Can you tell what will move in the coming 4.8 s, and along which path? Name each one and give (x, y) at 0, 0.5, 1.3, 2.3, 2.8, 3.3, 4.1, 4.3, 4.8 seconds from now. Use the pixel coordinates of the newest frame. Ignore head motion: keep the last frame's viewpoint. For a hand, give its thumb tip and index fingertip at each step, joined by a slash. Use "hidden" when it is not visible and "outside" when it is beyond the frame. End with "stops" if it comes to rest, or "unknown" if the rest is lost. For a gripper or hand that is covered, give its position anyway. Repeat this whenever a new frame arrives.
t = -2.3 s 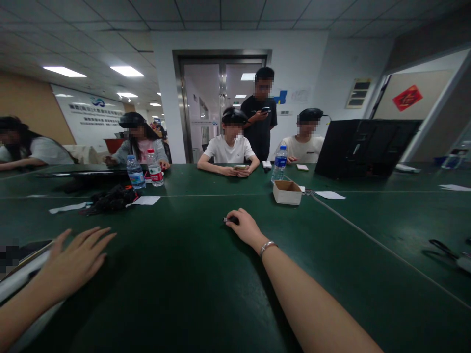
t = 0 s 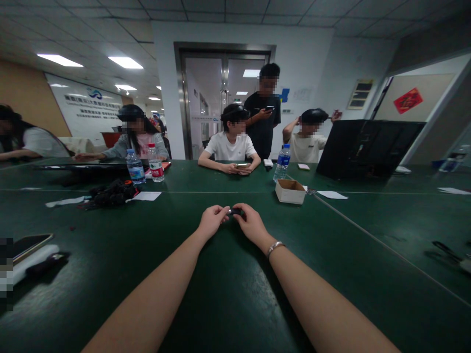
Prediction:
left hand: (229, 207)/(227, 215) (232, 214)/(230, 210) (230, 210)/(230, 212) (228, 213)/(228, 204) (226, 209)/(229, 208) (226, 208)/(229, 210) (228, 208)/(227, 216) (226, 206)/(225, 221) (228, 208)/(228, 213)

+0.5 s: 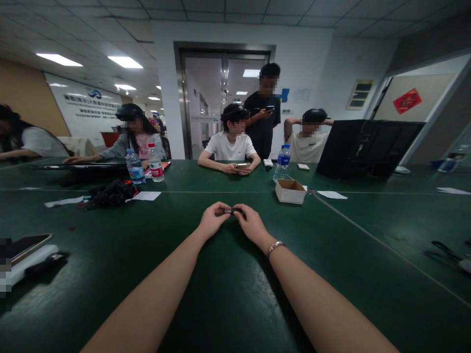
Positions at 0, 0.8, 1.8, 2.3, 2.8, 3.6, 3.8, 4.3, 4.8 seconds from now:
left hand: (232, 214)/(230, 210) (230, 210)/(230, 212) (228, 213)/(228, 204) (226, 209)/(229, 208) (226, 208)/(229, 210) (228, 208)/(227, 216) (226, 206)/(225, 221) (228, 208)/(228, 213) (229, 212)/(229, 212)

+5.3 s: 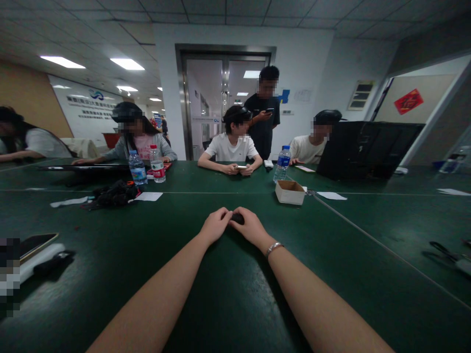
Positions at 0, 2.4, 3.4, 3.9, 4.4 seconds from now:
black strap with metal end: (237, 218) hidden hidden (394, 258) (400, 270)
black strap with metal end: (54, 262) hidden hidden (76, 254) (94, 251)
left hand: (232, 213)/(231, 221) (83, 253)/(90, 251) (85, 252)/(91, 251) (92, 250)/(92, 247) (107, 249)/(108, 249)
right hand: (231, 223)/(232, 218) (393, 240)/(387, 252) (374, 254)/(376, 256) (369, 255)/(374, 253) (396, 232)/(400, 225)

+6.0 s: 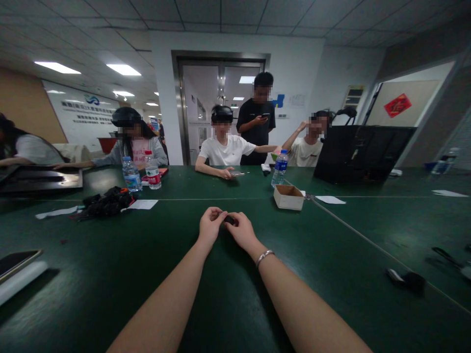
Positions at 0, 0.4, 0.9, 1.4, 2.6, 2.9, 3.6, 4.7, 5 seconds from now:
left hand: (227, 213)/(221, 212) (226, 212)/(220, 210) (228, 216)/(226, 214) (226, 215)/(224, 216) (227, 214)/(226, 212) (231, 216)/(227, 209) (229, 214)/(226, 210) (226, 212)/(225, 218) (222, 209)/(220, 224)
right hand: (226, 223)/(225, 218) (228, 220)/(225, 213) (228, 224)/(228, 217) (228, 224)/(226, 218) (228, 216)/(229, 214) (232, 212)/(231, 215) (232, 211)/(231, 216) (230, 215)/(230, 214) (227, 220)/(227, 214)

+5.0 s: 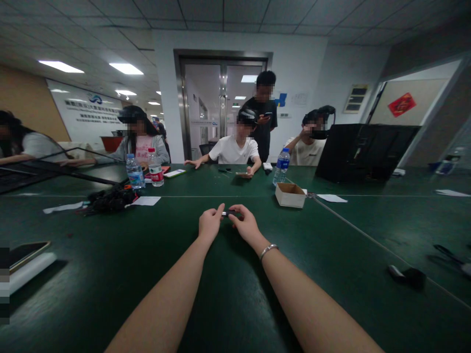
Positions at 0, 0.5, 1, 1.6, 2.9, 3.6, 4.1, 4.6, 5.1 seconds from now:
left hand: (224, 205)/(222, 219) (226, 206)/(226, 211) (227, 207)/(225, 213) (228, 208)/(224, 214) (226, 208)/(225, 216) (228, 212)/(228, 209) (226, 209)/(227, 213) (227, 210)/(226, 213) (225, 208)/(225, 210)

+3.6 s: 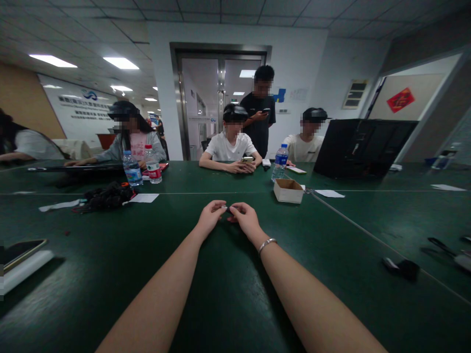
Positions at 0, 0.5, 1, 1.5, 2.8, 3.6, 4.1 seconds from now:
left hand: (226, 208)/(226, 205) (224, 205)/(225, 210) (225, 207)/(224, 210) (223, 204)/(223, 206) (224, 204)/(221, 221) (220, 202)/(219, 217) (226, 205)/(225, 201)

